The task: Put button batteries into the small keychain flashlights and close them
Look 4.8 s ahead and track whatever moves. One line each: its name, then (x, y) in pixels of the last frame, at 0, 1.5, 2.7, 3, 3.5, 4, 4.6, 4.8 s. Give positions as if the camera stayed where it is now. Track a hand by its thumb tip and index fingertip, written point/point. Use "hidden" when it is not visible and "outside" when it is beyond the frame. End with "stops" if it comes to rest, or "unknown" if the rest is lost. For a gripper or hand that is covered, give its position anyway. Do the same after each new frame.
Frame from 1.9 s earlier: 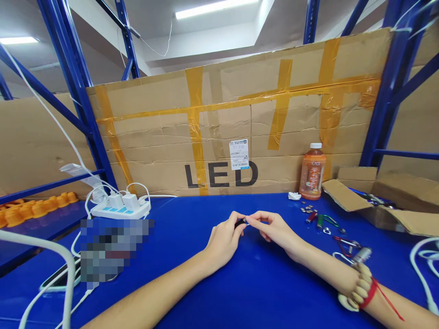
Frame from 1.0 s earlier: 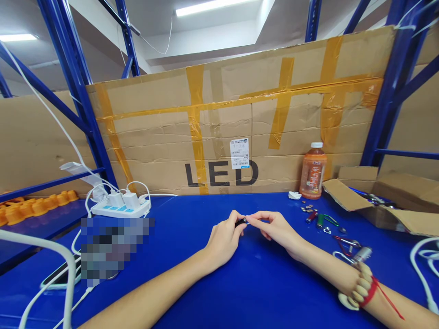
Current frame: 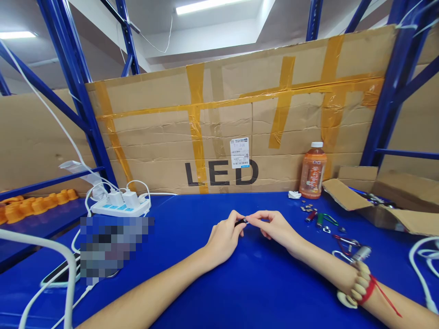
small black keychain flashlight: (241, 220) (247, 228) (246, 227) (245, 226) (245, 226) (246, 225) (243, 224) (242, 223)
left hand: (243, 223)/(245, 223) (249, 231)/(247, 235) (247, 230)/(246, 234) (247, 228)/(247, 232) (249, 229)/(250, 229) (250, 229)/(259, 223) (247, 227)/(253, 227) (245, 227)/(251, 226)
right hand: (246, 216)/(245, 223) (251, 231)/(253, 233) (248, 229)/(251, 231) (248, 226)/(251, 229) (250, 226)/(251, 230) (249, 225)/(253, 230) (247, 222)/(247, 229) (247, 222)/(247, 228)

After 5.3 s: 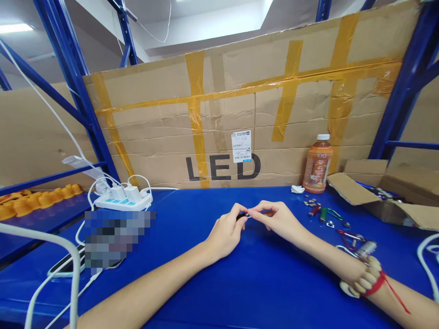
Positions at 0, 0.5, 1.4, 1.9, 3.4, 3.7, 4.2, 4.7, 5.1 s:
right hand: (247, 212)/(247, 215) (249, 211)/(247, 214) (248, 210)/(245, 208) (248, 215)/(243, 215) (252, 215)/(248, 215) (254, 217)/(253, 225) (251, 216)/(249, 221) (248, 215)/(245, 203) (249, 216)/(245, 214)

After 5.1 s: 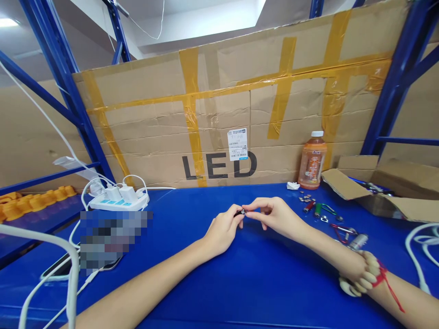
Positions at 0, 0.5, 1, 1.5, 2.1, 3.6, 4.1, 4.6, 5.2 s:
small black keychain flashlight: (239, 212) (242, 216) (241, 215) (244, 218) (244, 220) (244, 218) stops
left hand: (242, 214)/(245, 220) (244, 218)/(246, 219) (243, 216)/(248, 219) (245, 222)/(249, 222) (244, 223)/(248, 223) (243, 221)/(249, 223) (242, 220)/(249, 221) (244, 221)/(248, 221) (243, 217)/(250, 218)
right hand: (245, 214)/(242, 211) (248, 216)/(247, 218) (245, 213)/(244, 212) (251, 223)/(253, 223) (248, 222)/(250, 226) (247, 222)/(249, 222) (245, 219)/(251, 222) (243, 218)/(256, 226) (242, 213)/(253, 224)

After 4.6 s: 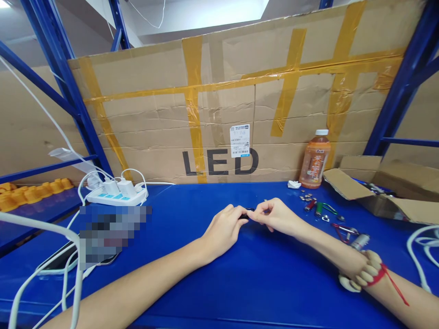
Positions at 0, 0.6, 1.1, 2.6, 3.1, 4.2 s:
left hand: (245, 219)/(250, 218) (244, 215)/(252, 215) (242, 211)/(248, 211) (249, 222)/(245, 227) (244, 215)/(244, 217) (247, 213)/(247, 211)
right hand: (245, 215)/(258, 224) (244, 210)/(254, 221) (248, 210)/(247, 210) (243, 216)/(254, 222) (240, 212)/(243, 211) (249, 196)/(248, 202)

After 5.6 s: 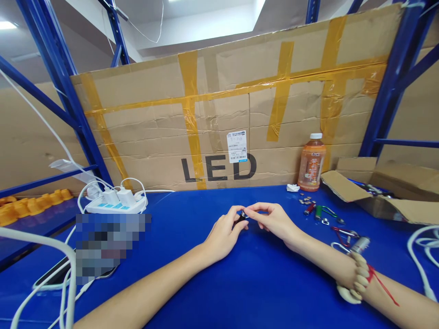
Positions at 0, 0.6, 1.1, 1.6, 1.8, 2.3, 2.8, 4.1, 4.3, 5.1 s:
left hand: (246, 221)/(249, 212) (243, 218)/(251, 215) (247, 221)/(251, 219) (245, 221)/(249, 224) (244, 219)/(248, 223) (244, 217)/(247, 224) (246, 221)/(251, 228) (245, 228)/(244, 231) (244, 227)/(244, 230) (245, 226)/(247, 226)
right hand: (243, 210)/(243, 213) (244, 212)/(245, 216) (244, 213)/(243, 216) (243, 215)/(244, 221) (243, 214)/(245, 221) (244, 214)/(244, 213) (247, 219)/(246, 219) (245, 226)/(248, 229) (244, 225)/(247, 228) (243, 220)/(249, 228)

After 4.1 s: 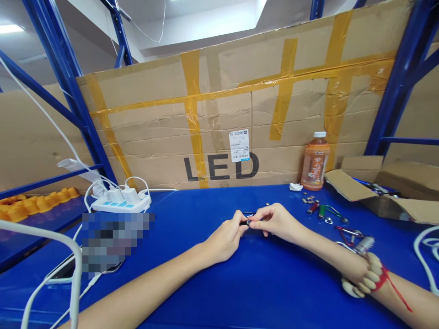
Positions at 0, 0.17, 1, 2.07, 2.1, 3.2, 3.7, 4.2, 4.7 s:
left hand: (247, 226)/(246, 229) (246, 225)/(246, 228) (247, 224)/(249, 224) (245, 219)/(249, 221) (245, 219)/(249, 222) (249, 227)/(253, 230) (249, 227)/(249, 230) (249, 227)/(249, 230) (250, 226)/(257, 222)
right hand: (247, 224)/(250, 228) (246, 223)/(249, 226) (245, 219)/(251, 227) (252, 217)/(246, 215) (252, 217)/(245, 213) (255, 225)/(254, 228) stops

